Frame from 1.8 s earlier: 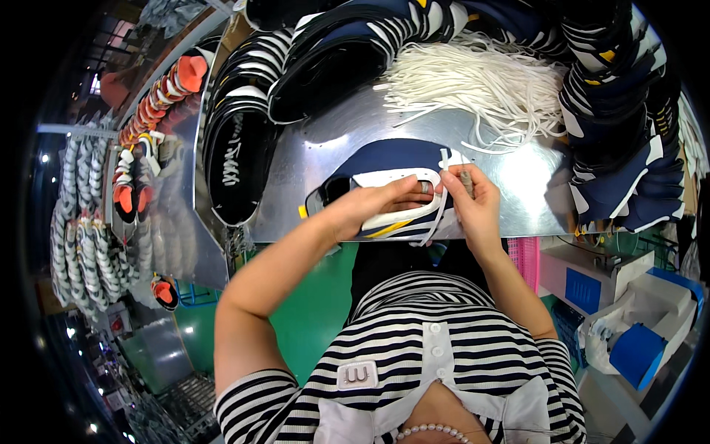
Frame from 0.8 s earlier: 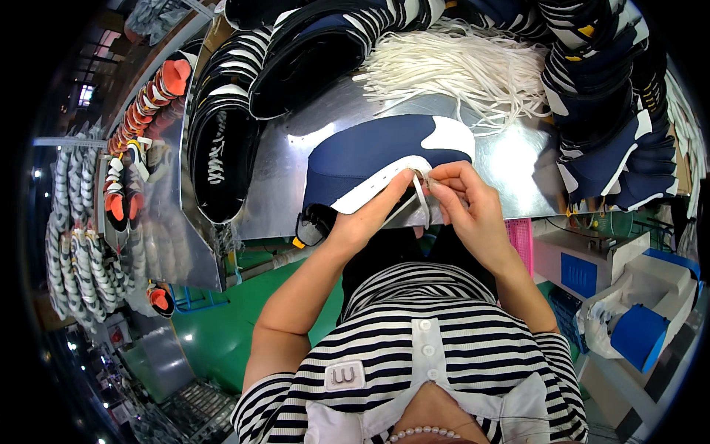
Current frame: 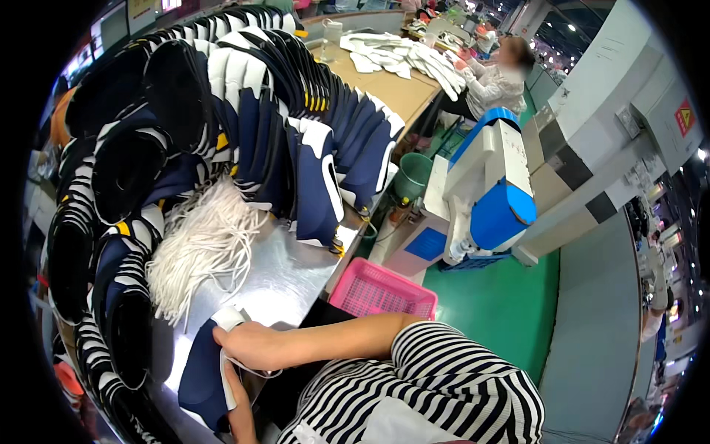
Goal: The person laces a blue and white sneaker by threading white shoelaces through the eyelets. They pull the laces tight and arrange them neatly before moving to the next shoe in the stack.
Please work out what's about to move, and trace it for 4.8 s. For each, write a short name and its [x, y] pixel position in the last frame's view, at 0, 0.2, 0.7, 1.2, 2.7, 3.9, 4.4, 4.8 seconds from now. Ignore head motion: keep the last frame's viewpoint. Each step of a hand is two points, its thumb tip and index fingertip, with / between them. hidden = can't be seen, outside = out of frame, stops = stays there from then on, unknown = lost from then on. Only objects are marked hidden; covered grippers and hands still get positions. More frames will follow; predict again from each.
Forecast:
navy and white sneaker upper: [211, 372] [214, 358] [199, 347] [155, 343] [220, 353] [206, 371] [221, 350] [226, 369]
white shoelace: [253, 370] [247, 375] [265, 348] [247, 317] [236, 322] [257, 359] [184, 382] [251, 359]
small lacing awl: [259, 328] [262, 322] [269, 312] hidden [260, 336] [266, 300] [290, 273] [276, 290]
left hand: [228, 365]/[229, 358] [217, 358]/[231, 357] [235, 363]/[225, 355] [188, 365]/[176, 356] [245, 346]/[238, 347] [229, 358]/[232, 355] [136, 427]/[135, 426] [228, 360]/[221, 358]
right hand: [234, 347]/[229, 338] [247, 333]/[239, 299] [251, 324]/[255, 323] [357, 358]/[355, 354] [259, 342]/[262, 333] [253, 316]/[257, 300] [273, 291]/[277, 279] [283, 282]/[279, 275]

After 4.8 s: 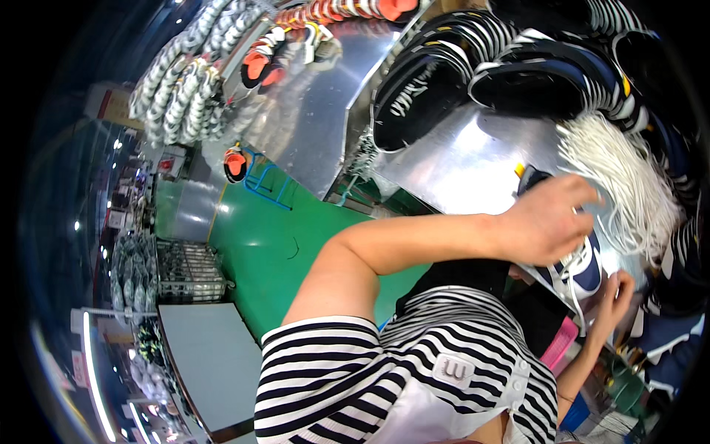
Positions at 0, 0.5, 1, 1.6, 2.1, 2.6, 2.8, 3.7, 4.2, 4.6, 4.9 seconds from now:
navy and white sneaker upper: [566, 244] [554, 224] [544, 221] [552, 224] [547, 225] [548, 229] [533, 234] [546, 234] [549, 237] [541, 234] [542, 242]
white shoelace: [575, 272] [569, 260] [556, 266] [558, 273] [553, 270] [563, 264] [550, 205] [560, 252] [556, 252] [540, 276] [575, 265]
small lacing awl: [613, 276] [596, 260] [579, 255] [581, 270] [582, 246] [582, 223] [578, 233] [552, 282] [588, 276] [622, 269] [648, 262]
left hand: [577, 249]/[577, 240] [557, 233]/[546, 223] [562, 240]/[558, 234] [558, 246]/[557, 242] [556, 240]/[551, 244] [550, 254]/[555, 249] [500, 180]/[505, 155] [538, 262]/[536, 243] [535, 271]/[538, 260] [525, 275]/[532, 270] [523, 277]/[533, 256]
right hand: [609, 274]/[614, 268] [582, 248]/[587, 238] [570, 251]/[583, 245] [573, 260]/[573, 260] [582, 248]/[583, 248] [579, 230]/[584, 224] [583, 228]/[588, 223] [550, 282]/[556, 281] [540, 269]/[549, 269] [544, 268]/[548, 252] [603, 248]/[607, 232]

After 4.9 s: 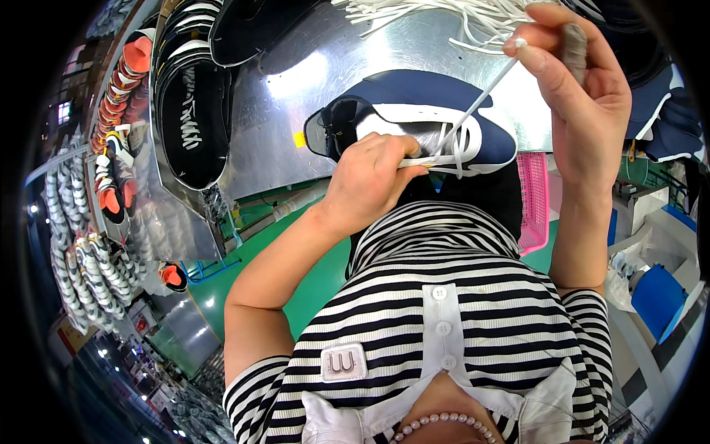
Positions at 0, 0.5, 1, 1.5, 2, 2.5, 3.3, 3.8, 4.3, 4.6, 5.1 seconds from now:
navy and white sneaker upper: [413, 120] [401, 130] [408, 120] [419, 106] [419, 94] [420, 35] [419, 77] [420, 76] [424, 75] [424, 76] [421, 92]
white shoelace: [466, 120] [450, 149] [443, 152] [461, 126] [456, 97] [453, 65] [468, 79] [470, 70] [470, 70] [471, 86] [460, 134]
small lacing awl: [572, 50] [462, 102] [479, 117] [494, 131] [494, 139] [497, 101] [507, 71] [499, 87] [494, 124] hidden hidden
left hand: [424, 171]/[411, 145] [422, 130]/[402, 102] [425, 133]/[415, 103] [409, 99]/[399, 64] [432, 113]/[426, 94] [434, 97]/[433, 81] [444, 101]/[439, 85] [456, 106]/[432, 91] [460, 112]/[438, 96] [454, 122]/[441, 111] [435, 132]/[436, 125]
right hand: [488, 73]/[478, 50] [446, 107]/[445, 98] [444, 135]/[449, 121] [476, 131]/[490, 121] [474, 161]/[479, 154] [465, 100]/[462, 92] [477, 73]/[475, 64] [488, 89]/[493, 79] [484, 124]/[488, 121] [460, 115]/[471, 112] [460, 116]/[454, 100]

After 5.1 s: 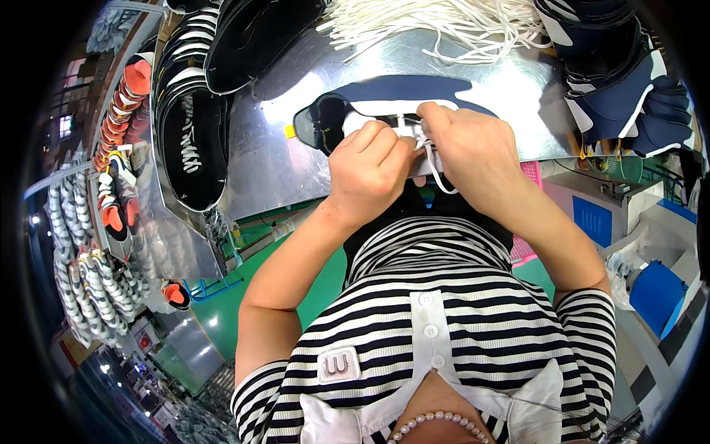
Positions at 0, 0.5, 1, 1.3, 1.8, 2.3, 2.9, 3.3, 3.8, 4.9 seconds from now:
navy and white sneaker upper: [394, 117] [399, 115] [376, 133] [373, 132] [377, 130] [376, 125] [387, 124] [385, 125] [403, 113] [394, 112]
white shoelace: [430, 153] [437, 135] [415, 128] [417, 136] [417, 143] [412, 145] [422, 134] [410, 132] [423, 113] [418, 106]
small lacing awl: hidden hidden [438, 91] [424, 96] hidden hidden [466, 105] [423, 133] [437, 163] [445, 123]
left hand: [410, 152]/[409, 147] [415, 165]/[413, 154] [400, 125]/[367, 96] [409, 123]/[378, 106] [404, 129]/[381, 107] [399, 136]/[385, 112] [400, 132]/[391, 104] [407, 127]/[395, 99] [402, 103]/[384, 78] [410, 144]/[393, 129]
right hand: [432, 135]/[424, 121] [558, 0]/outside [416, 104]/[415, 89] [408, 104]/[407, 93] [428, 125]/[433, 119] [414, 125]/[412, 105] [441, 108]/[445, 95] [424, 130]/[413, 118] [426, 167]/[419, 155] [417, 124]/[423, 119]

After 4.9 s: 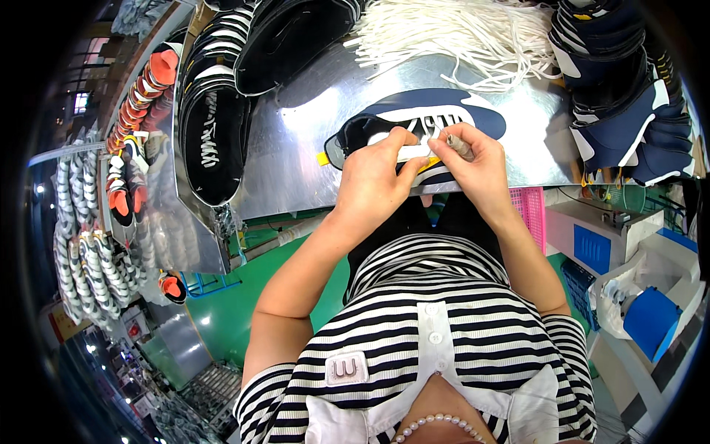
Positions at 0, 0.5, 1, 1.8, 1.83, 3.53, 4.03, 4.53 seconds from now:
navy and white sneaker upper: [413, 131] [414, 131] [413, 149] [211, 213] [201, 211] [214, 166] stops
white shoelace: [435, 128] [439, 130] [444, 148] hidden hidden [219, 163] stops
small lacing awl: [458, 145] [451, 165] [464, 114] [435, 126] [442, 125] hidden hidden [530, 184]
navy and white sneaker upper: [294, 42] [294, 42] [294, 42] [294, 42] [294, 42] [295, 41] [256, 67] [373, 122]
white shoelace: hidden hidden hidden hidden hidden [610, 11] [534, 194] [498, 211]
left hand: [424, 162]/[409, 147] [425, 165]/[416, 146] [436, 182]/[426, 166] [243, 227]/[231, 195] [240, 205]/[230, 183] [251, 75]/[235, 67] [199, 97]/[192, 85] [442, 167]/[433, 131]
right hand: [433, 144]/[438, 140] [446, 168]/[455, 170] [465, 125]/[469, 116] [420, 129]/[420, 121] [422, 129]/[423, 119] unknown

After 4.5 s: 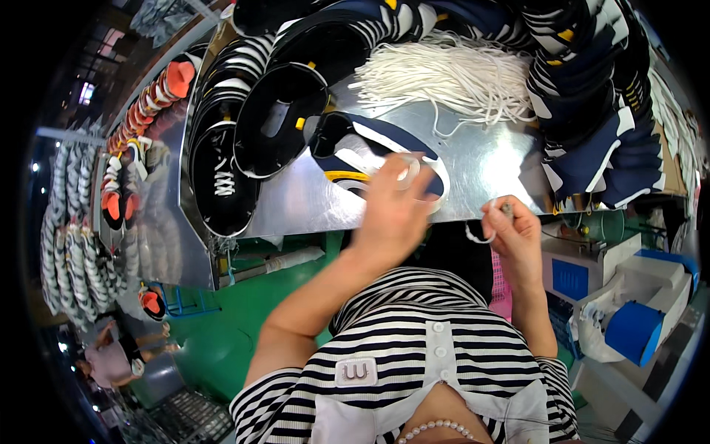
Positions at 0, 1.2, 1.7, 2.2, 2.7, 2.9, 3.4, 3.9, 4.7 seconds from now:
small lacing awl: [506, 212] [442, 187] [456, 182] [468, 177] [478, 173] [445, 182] [454, 160] [464, 136] [462, 161]
navy and white sneaker upper: [372, 155] [382, 165] [383, 181] [401, 155] [389, 149] [385, 144] [391, 157] [395, 165] [397, 164]
white shoelace: [477, 236] [421, 180] [435, 199] [409, 204] [436, 188] [431, 186] [466, 212] [441, 154] [431, 153]
left hand: [429, 198]/[423, 166] [410, 170]/[417, 174] [424, 182]/[423, 163] [383, 154]/[389, 163] [394, 188]/[393, 174] [400, 182]/[400, 169] [406, 182]/[401, 166] [420, 174]/[414, 164] [418, 170]/[412, 164]
right hand: [487, 207]/[482, 205] [425, 184]/[427, 185] [432, 189]/[430, 187] [446, 170]/[465, 141] [457, 164]/[456, 168] [424, 181]/[425, 189] [466, 251]/[468, 246] [443, 133]/[436, 129] [457, 160]/[458, 156]

